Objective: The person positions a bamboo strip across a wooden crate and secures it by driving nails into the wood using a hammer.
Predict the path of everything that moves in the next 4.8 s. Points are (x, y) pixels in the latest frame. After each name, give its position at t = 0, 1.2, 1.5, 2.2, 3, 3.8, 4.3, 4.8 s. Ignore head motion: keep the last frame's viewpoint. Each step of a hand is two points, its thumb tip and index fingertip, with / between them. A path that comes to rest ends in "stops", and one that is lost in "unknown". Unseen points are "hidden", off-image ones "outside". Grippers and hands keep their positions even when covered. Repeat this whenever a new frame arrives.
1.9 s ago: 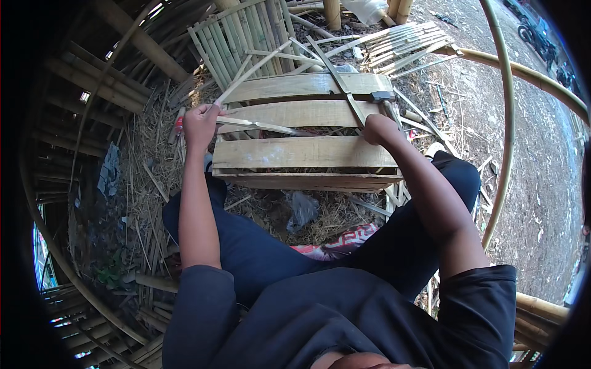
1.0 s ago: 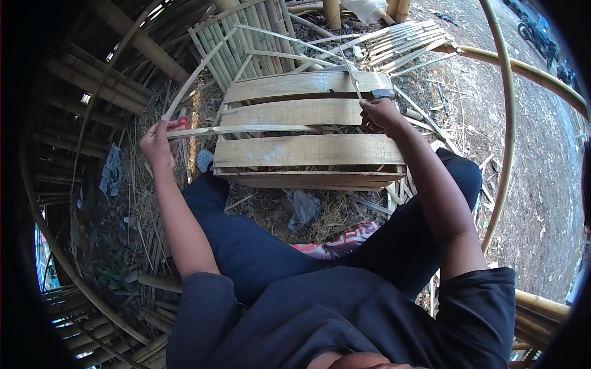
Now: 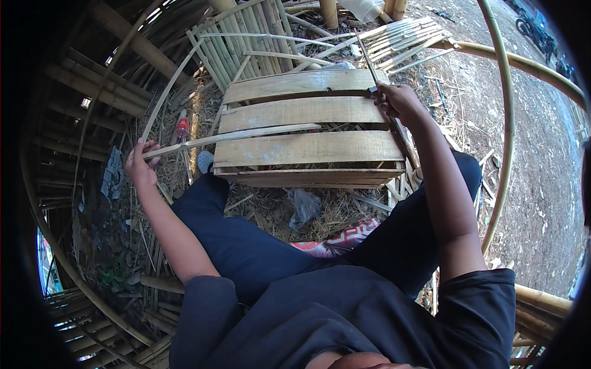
three-sided frame of jointed bamboo strips: (169, 86) (185, 89) (212, 101) (224, 113) (223, 110) (230, 105) stops
single flat bamboo strip: (369, 65) (373, 59) (372, 61) (346, 80) (342, 84) (343, 82) (336, 79) (336, 78)
left hand: (140, 138)/(147, 140) (150, 140)/(157, 141) (178, 147)/(184, 151) (202, 166)/(207, 167) (200, 164)/(193, 160) (337, 140)/(337, 133) (340, 136)/(339, 129) (341, 136)/(341, 129)
right hand: (377, 82)/(373, 97) (381, 81)/(376, 96) (379, 83)/(375, 97) (348, 120)/(359, 133) (359, 137)/(360, 134) (362, 133)/(372, 128) (353, 129)/(359, 128) (360, 129)/(359, 121)

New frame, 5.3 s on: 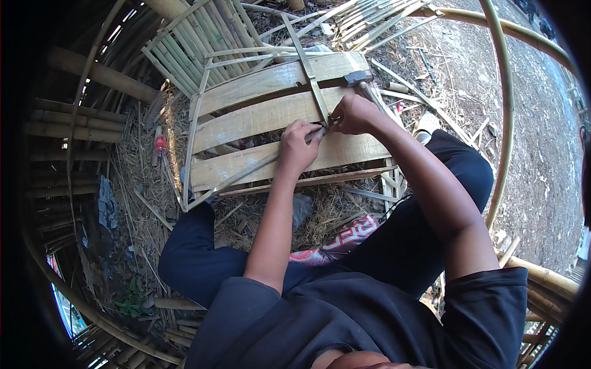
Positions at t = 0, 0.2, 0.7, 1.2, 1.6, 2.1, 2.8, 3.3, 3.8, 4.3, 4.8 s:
three-sided frame of jointed bamboo strips: (196, 120) (196, 118) (197, 118) (195, 126) (171, 119) (168, 113) (166, 95) (173, 91) (195, 126) stops
single flat bamboo strip: (309, 70) (311, 70) (305, 70) (304, 69) (302, 66) (309, 64) (339, 51) (357, 57) (337, 66) (335, 67) (333, 68)
left hand: (319, 135)/(317, 126) (318, 136)/(317, 126) (254, 123)/(251, 117) (196, 170)/(196, 175) (183, 170)/(185, 176) (181, 169)/(187, 179) (179, 167)/(185, 175) (186, 158)/(193, 165) (194, 165)/(191, 167) (217, 147)/(210, 137) (326, 146)/(325, 135)
right hand: (335, 131)/(334, 120) (327, 131)/(336, 122) (334, 127)/(346, 121) (338, 127)/(348, 124) (339, 121)/(346, 125) (334, 109)/(342, 115) (352, 102)/(357, 102) (373, 109)/(375, 111) (345, 117)/(352, 121) (341, 126)/(352, 133) (350, 132)/(357, 130)

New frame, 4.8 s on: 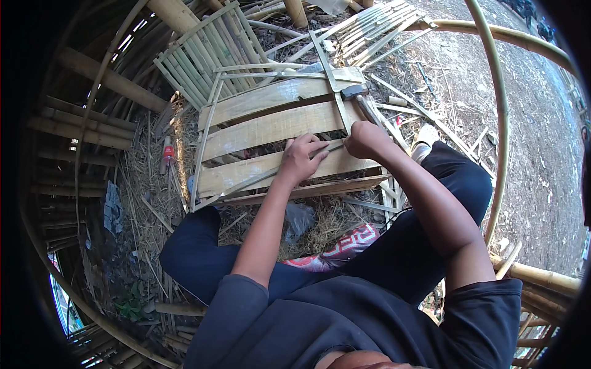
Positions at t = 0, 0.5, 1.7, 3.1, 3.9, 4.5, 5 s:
single flat bamboo strip: (333, 83) (328, 83) (311, 87) stops
left hand: (327, 156)/(326, 146) (324, 148)/(322, 141) stops
right hand: (349, 143)/(356, 142) (341, 141)/(352, 142) (341, 141)/(347, 136) (340, 138)/(344, 133) (338, 137)/(342, 135) stops

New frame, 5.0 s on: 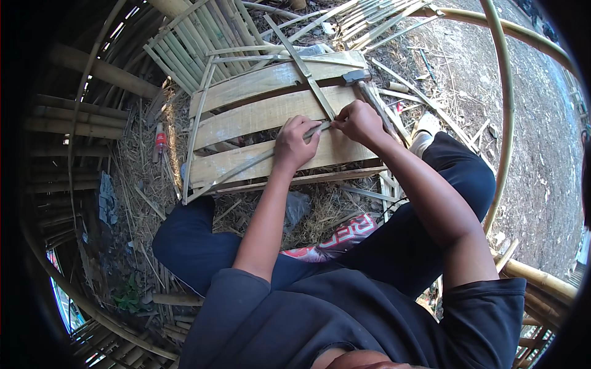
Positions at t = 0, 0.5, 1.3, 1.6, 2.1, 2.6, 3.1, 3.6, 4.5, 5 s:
single flat bamboo strip: (304, 68) (303, 67) (304, 66) (301, 64) (301, 63) (297, 59) stops
hammer with wooden handle: (367, 92) (367, 92) (367, 92) (367, 92) (367, 92) (367, 92) (370, 94) (369, 84) (344, 105) (343, 90)
left hand: (318, 131)/(318, 125) (316, 108)/(314, 107) (317, 125)/(313, 119) (313, 118)/(309, 113) (312, 86)/(314, 74) (320, 76)/(303, 59) (320, 76)/(305, 61) (316, 74)/(305, 60) (317, 81)/(295, 56) (324, 91)/(300, 61)
right hand: (335, 127)/(339, 123) (333, 126)/(338, 122) (337, 117)/(341, 112) (332, 116)/(335, 111) (331, 118)/(335, 112) (331, 119)/(334, 113) (371, 124)/(385, 121) (373, 102)/(387, 122) (350, 118)/(375, 135) (349, 106)/(374, 132)

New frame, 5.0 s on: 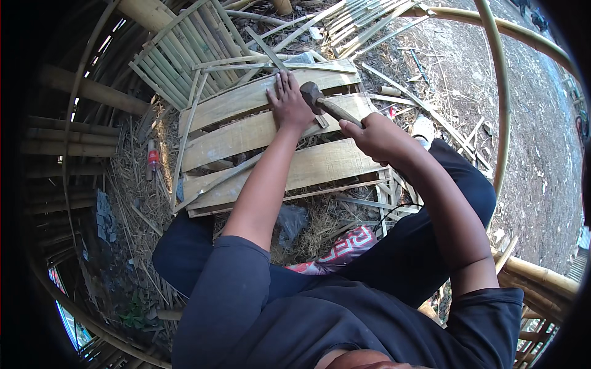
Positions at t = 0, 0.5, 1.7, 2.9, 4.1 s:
hammer with wooden handle: (333, 109) (327, 98) (349, 114) (345, 111) (342, 96)
left hand: (314, 103)/(288, 72) (312, 97)/(288, 73) (301, 89)/(286, 72) (300, 91)/(286, 73) (298, 86)/(282, 71)
right hand: (340, 124)/(367, 149) (333, 115)/(359, 141) (363, 131)/(380, 128) (364, 121)/(379, 115) (344, 126)/(353, 117)

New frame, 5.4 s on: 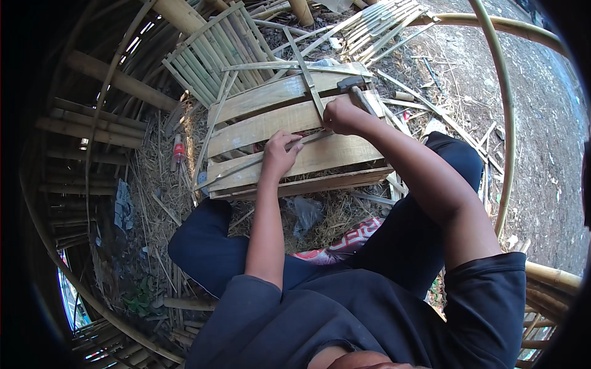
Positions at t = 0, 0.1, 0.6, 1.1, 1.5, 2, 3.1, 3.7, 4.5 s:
left hand: (300, 146)/(299, 138) (301, 146)/(300, 138) (302, 146)/(301, 138) (300, 143)/(299, 135) (302, 141)/(301, 135) (327, 134)/(325, 102) (330, 136)/(332, 116) (329, 135)/(332, 115) (321, 128)/(330, 112)
right hand: (330, 126)/(329, 125) (328, 125)/(332, 125) (332, 129)/(330, 128) (332, 128)/(332, 126) (333, 129)/(333, 124) (341, 124)/(336, 117) (332, 133)/(341, 141) (338, 132)/(340, 138) (328, 124)/(326, 119)

